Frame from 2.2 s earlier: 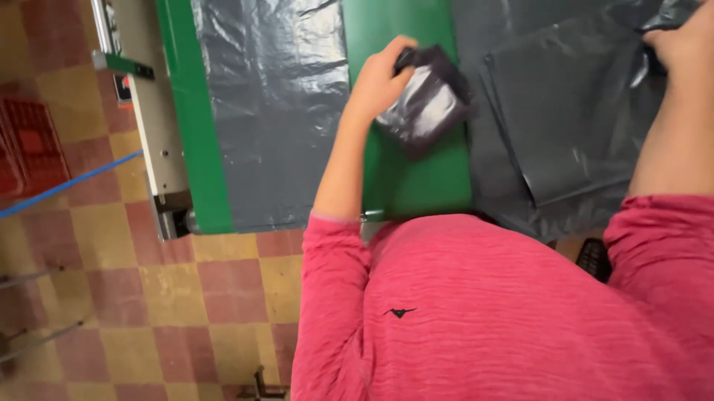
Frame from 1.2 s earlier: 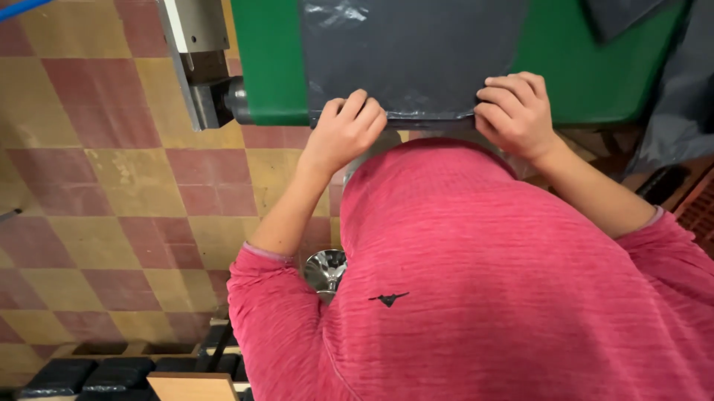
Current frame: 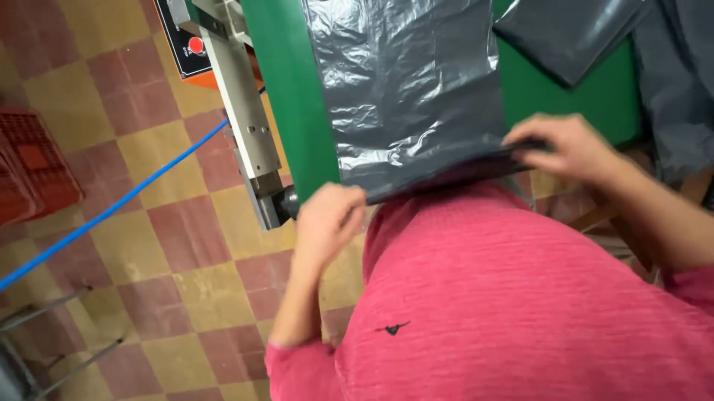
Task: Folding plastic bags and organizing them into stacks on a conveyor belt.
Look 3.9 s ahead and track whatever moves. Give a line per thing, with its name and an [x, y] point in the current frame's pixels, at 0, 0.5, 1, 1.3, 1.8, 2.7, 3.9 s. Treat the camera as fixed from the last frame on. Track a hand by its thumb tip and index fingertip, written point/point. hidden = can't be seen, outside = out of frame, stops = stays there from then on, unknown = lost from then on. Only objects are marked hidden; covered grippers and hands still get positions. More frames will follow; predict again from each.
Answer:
dark gray plastic bag: [411, 95] [404, 3] outside [396, 28] [411, 40] [438, 51] [363, 50]
dark gray plastic bag: [569, 33] [569, 33] [569, 33] [569, 33] [569, 33] [569, 33] [509, 64]
left hand: [364, 206]/[362, 200] outside outside [264, 27]/[317, 20] [353, 106]/[349, 102] [408, 43]/[390, 51] [442, 91]/[468, 82]

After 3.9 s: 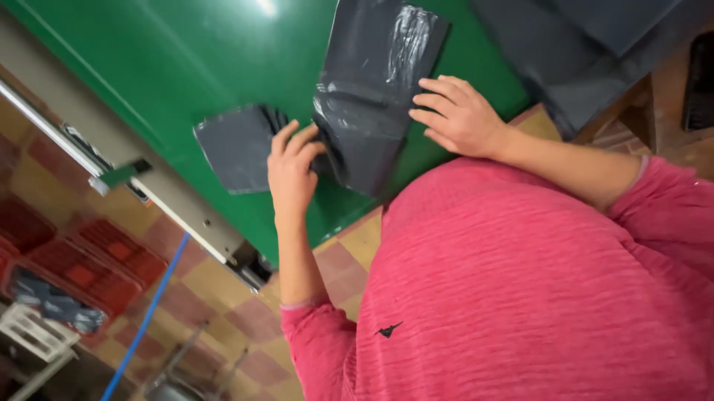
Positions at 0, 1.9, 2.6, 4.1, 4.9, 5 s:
dark gray plastic bag: [374, 89] [358, 116] [392, 91] [277, 136] [259, 142] [251, 155]
left hand: [309, 166]/[324, 151] [371, 187]/[350, 186] [326, 90]/[356, 99] [228, 135]/[230, 144] [239, 130]/[197, 122] [287, 88]/[242, 70]
right hand: [427, 136]/[412, 110] [409, 71]/[417, 63] [432, 106]/[418, 94] [273, 144]/[259, 123] [368, 135]/[356, 109] [516, 43]/[516, 33]

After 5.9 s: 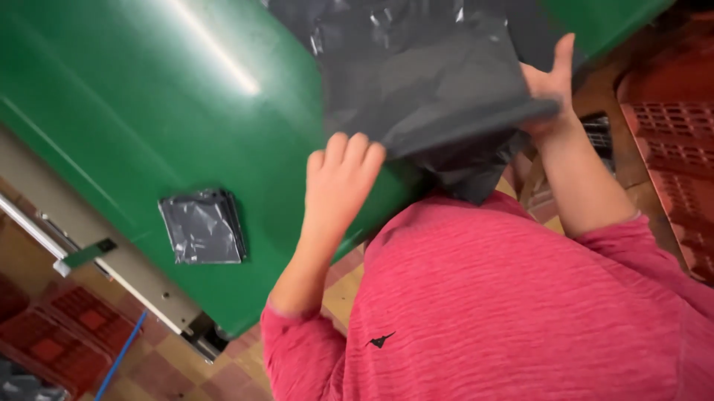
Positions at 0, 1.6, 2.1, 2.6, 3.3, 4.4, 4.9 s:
dark gray plastic bag: [424, 89] [340, 188] [323, 163] [317, 177] [327, 179] [351, 171] [216, 220]
left hand: [369, 162]/[373, 154] [248, 234]/[290, 197] [305, 156]/[314, 136] [233, 206]/[273, 167] [320, 234]/[310, 227] [331, 181]/[321, 182] unknown
right hand: [571, 27]/[485, 45] [399, 122]/[385, 117] unknown

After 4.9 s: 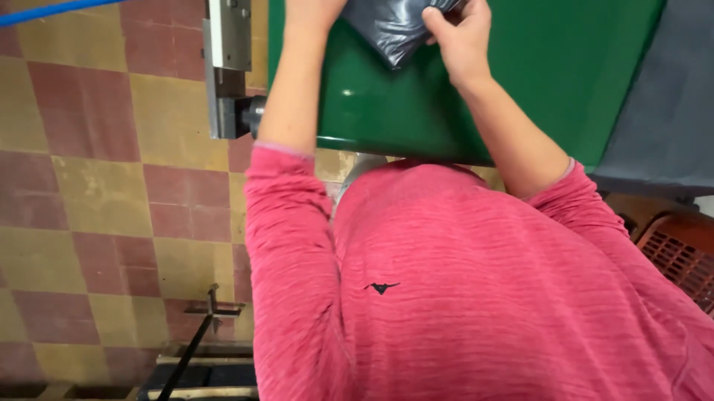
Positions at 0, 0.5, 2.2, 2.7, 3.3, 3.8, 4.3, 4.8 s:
dark gray plastic bag: [396, 25] outside stops
dark gray plastic bag: [669, 100] [669, 100] [669, 2] [697, 15] [658, 39] [677, 47] [655, 59] [684, 54]
right hand: [428, 9]/outside [423, 49]/[437, 46] outside unknown

